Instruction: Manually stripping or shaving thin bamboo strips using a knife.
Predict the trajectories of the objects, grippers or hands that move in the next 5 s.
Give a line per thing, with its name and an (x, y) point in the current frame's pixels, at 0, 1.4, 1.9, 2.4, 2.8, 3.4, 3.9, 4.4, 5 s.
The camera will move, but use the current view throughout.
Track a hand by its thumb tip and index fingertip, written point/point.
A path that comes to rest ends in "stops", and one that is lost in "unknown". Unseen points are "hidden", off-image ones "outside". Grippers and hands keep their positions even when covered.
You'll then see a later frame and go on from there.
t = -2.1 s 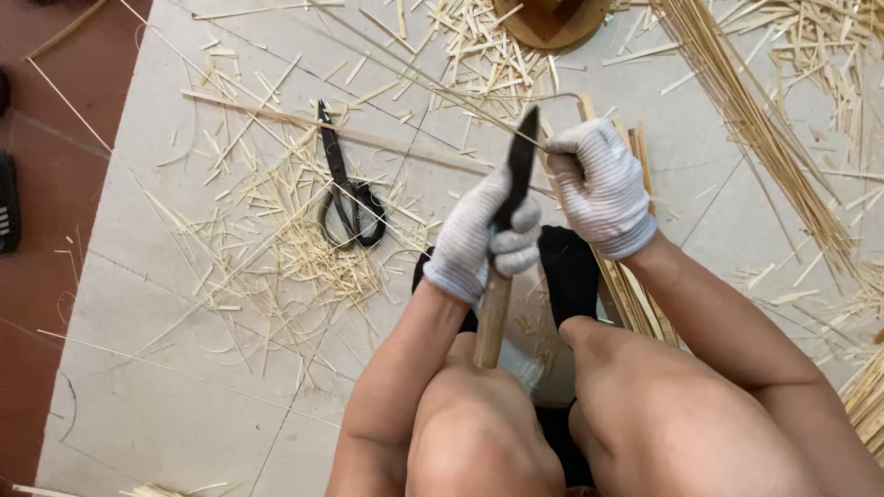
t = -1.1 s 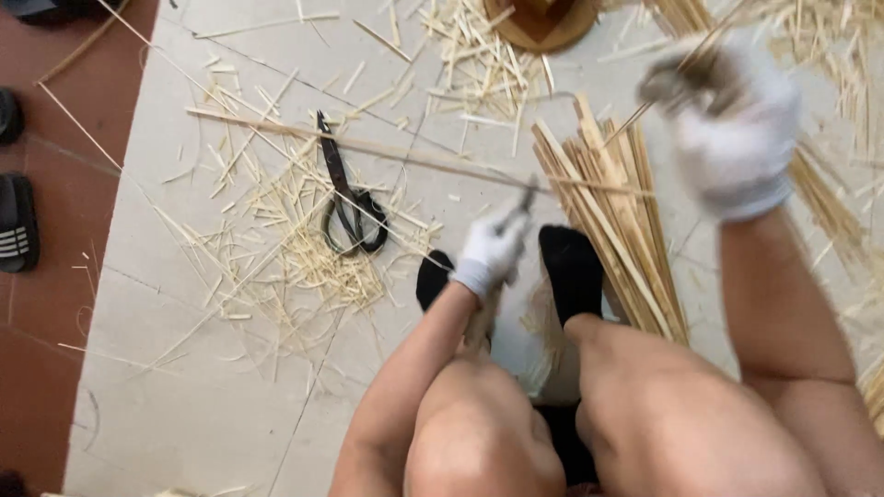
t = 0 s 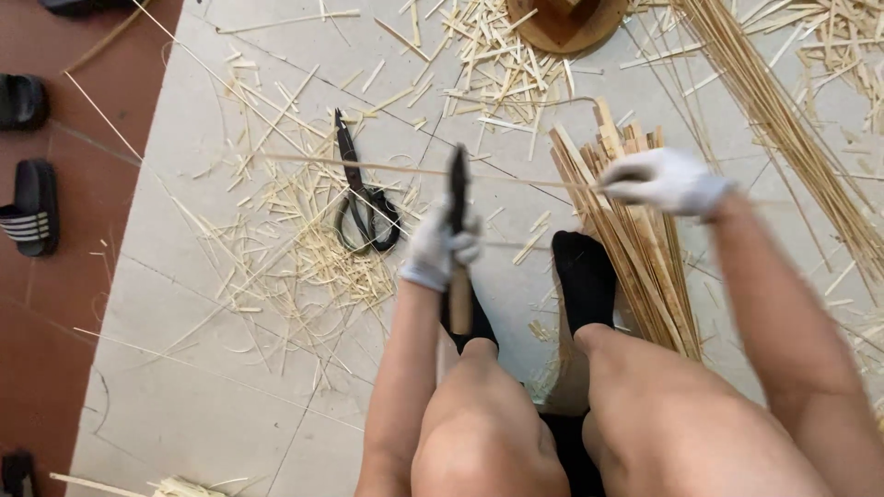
knife with wooden handle: (459, 235) (505, 287) (517, 300) (519, 303) (474, 363) (475, 310) (490, 232) (461, 209) (478, 224)
long bamboo strip: (463, 174) (709, 142) (704, 147) (704, 151) (680, 211) (681, 210) (540, 158) (505, 136) (492, 143)
left hand: (443, 194)/(469, 207) (502, 305)/(537, 245) (511, 316)/(546, 263) (518, 322)/(546, 273) (474, 371)/(511, 320) (465, 314)/(498, 275) (477, 169)/(522, 149) (456, 152)/(479, 157) (466, 163)/(484, 177)
right hand: (612, 191)/(600, 188) (560, 271)/(552, 240) (565, 277)/(554, 252) (565, 286)/(554, 263) (607, 250)/(595, 222) (600, 249)/(574, 228) (576, 182)/(560, 155) (594, 178)/(584, 159) (590, 190)/(581, 174)

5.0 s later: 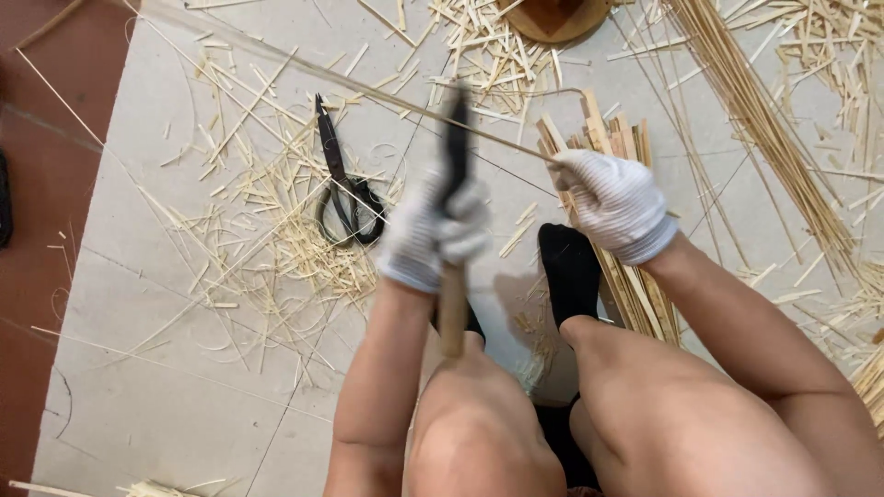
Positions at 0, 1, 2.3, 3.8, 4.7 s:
knife with wooden handle: (453, 214) (507, 233) (359, 190) (498, 274) (509, 274)
long bamboo strip: (463, 128) (467, 97) (661, 120) (693, 136) (684, 145)
left hand: (438, 151)/(457, 165) (509, 178)/(540, 178) (367, 193)/(351, 157) (492, 282)/(530, 229) (504, 276)/(543, 236)
right hand: (565, 175)/(555, 158) (551, 177)/(540, 157) (618, 470)/(592, 422) (551, 236)/(557, 208) (555, 247)/(560, 224)

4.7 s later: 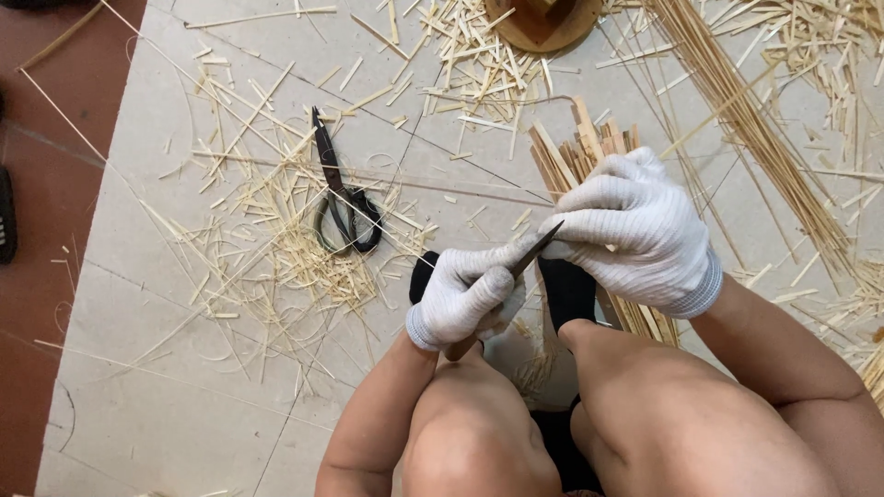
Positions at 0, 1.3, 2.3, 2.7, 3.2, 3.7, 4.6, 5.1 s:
knife with wooden handle: (506, 279) (490, 238) (463, 227) (483, 231) (511, 242) (490, 234) (539, 307) (519, 251)
long bamboo strip: (670, 149) (471, 150) (442, 117) (436, 117) (426, 102) (443, 99) (618, 75) (836, 110)
left hand: (501, 280)/(539, 242) (471, 189)/(500, 205) (444, 170)/(463, 199) (466, 178)/(493, 184) (514, 186)/(540, 180) (481, 175)/(507, 176) (584, 238)/(585, 233) (543, 204)/(551, 171)
right hand: (550, 251)/(553, 229) (530, 166)/(527, 151) (555, 157)/(556, 145) (558, 155)/(559, 145) (558, 159)/(562, 156) (561, 165)/(561, 155) (592, 119)/(593, 118) (828, 167)/(831, 157)

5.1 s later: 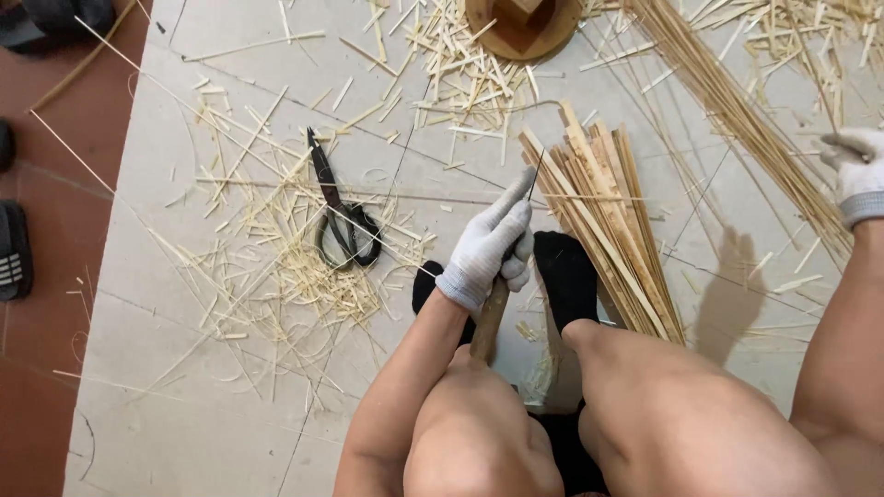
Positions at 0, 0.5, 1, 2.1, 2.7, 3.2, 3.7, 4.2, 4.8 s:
knife with wooden handle: (507, 255) (523, 237) (470, 245) (257, 345) (318, 306) (209, 300) (409, 247) (416, 273) (441, 302)
split bamboo strip: (414, 197) (414, 197) (414, 197) (414, 197) (419, 213) (408, 229) (536, 225) (510, 166) (497, 171)
thin bamboo sliver: (559, 196) (474, 188) (361, 162) (699, 100) hidden hidden hidden hidden hidden
left hand: (527, 208)/(534, 174) (543, 214)/(549, 191) (479, 209)/(479, 188) (211, 302)/(224, 299) (277, 262)/(294, 256) (153, 269)/(194, 249) (388, 210)/(418, 182) (395, 261)/(433, 212) (429, 311)/(473, 260)
right hand: (823, 155)/(825, 144) (582, 204)/(564, 187) (592, 226)/(577, 221) (739, 164)/(765, 123) (508, 218)/(501, 208) (648, 194)/(639, 192) (445, 234)/(446, 213) (475, 233)/(468, 215) (491, 264)/(481, 243)

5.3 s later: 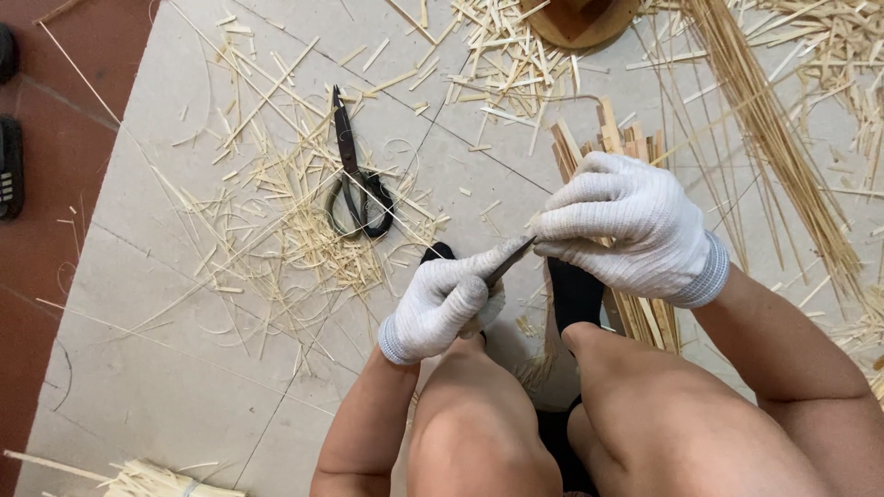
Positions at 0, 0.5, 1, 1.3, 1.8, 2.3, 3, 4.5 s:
knife with wooden handle: (486, 283) (421, 225) (439, 196) (462, 203) (452, 188) (518, 238) (481, 220) (446, 255)
split bamboo strip: (670, 152) (608, 168) (549, 116) (522, 107) (508, 98) (481, 102) (452, 88) (769, 112)
left hand: (479, 288)/(520, 247) (372, 183)/(430, 136) (429, 133)/(455, 175) (447, 130)/(468, 148) (445, 129)/(457, 164) (504, 163)/(512, 193) (471, 152)/(491, 175) (465, 217)/(468, 191)
right hand: (544, 254)/(541, 233) (558, 165)/(562, 155) (574, 135)/(582, 131) (570, 137)/(577, 131) (575, 143)/(575, 134) (567, 149)/(569, 142) (566, 155)/(568, 148) (804, 205)/(817, 200)

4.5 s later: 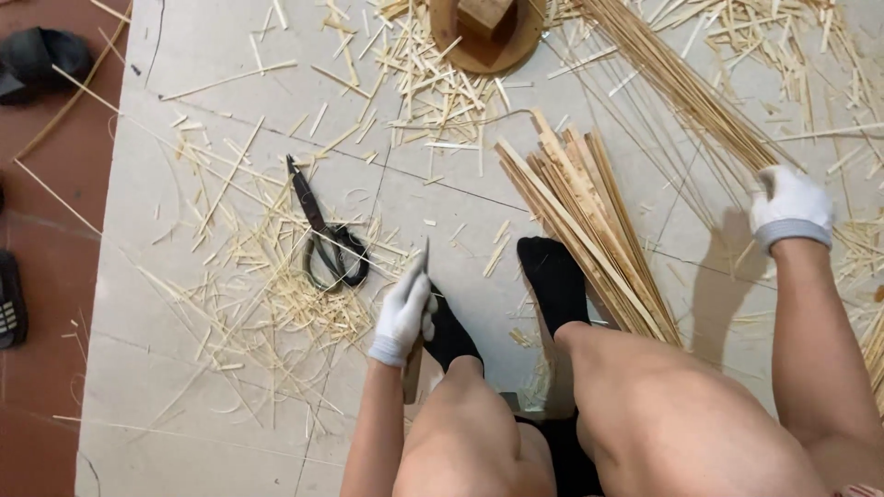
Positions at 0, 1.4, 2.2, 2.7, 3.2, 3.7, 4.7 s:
left hand: (425, 279)/(425, 253) (441, 283)/(443, 271) stops
right hand: (752, 185)/(764, 178) (567, 186)/(583, 183) (570, 186)/(579, 180) (586, 203)/(585, 186) (587, 193)/(596, 175) (561, 214)/(578, 195) (563, 238)/(570, 211)

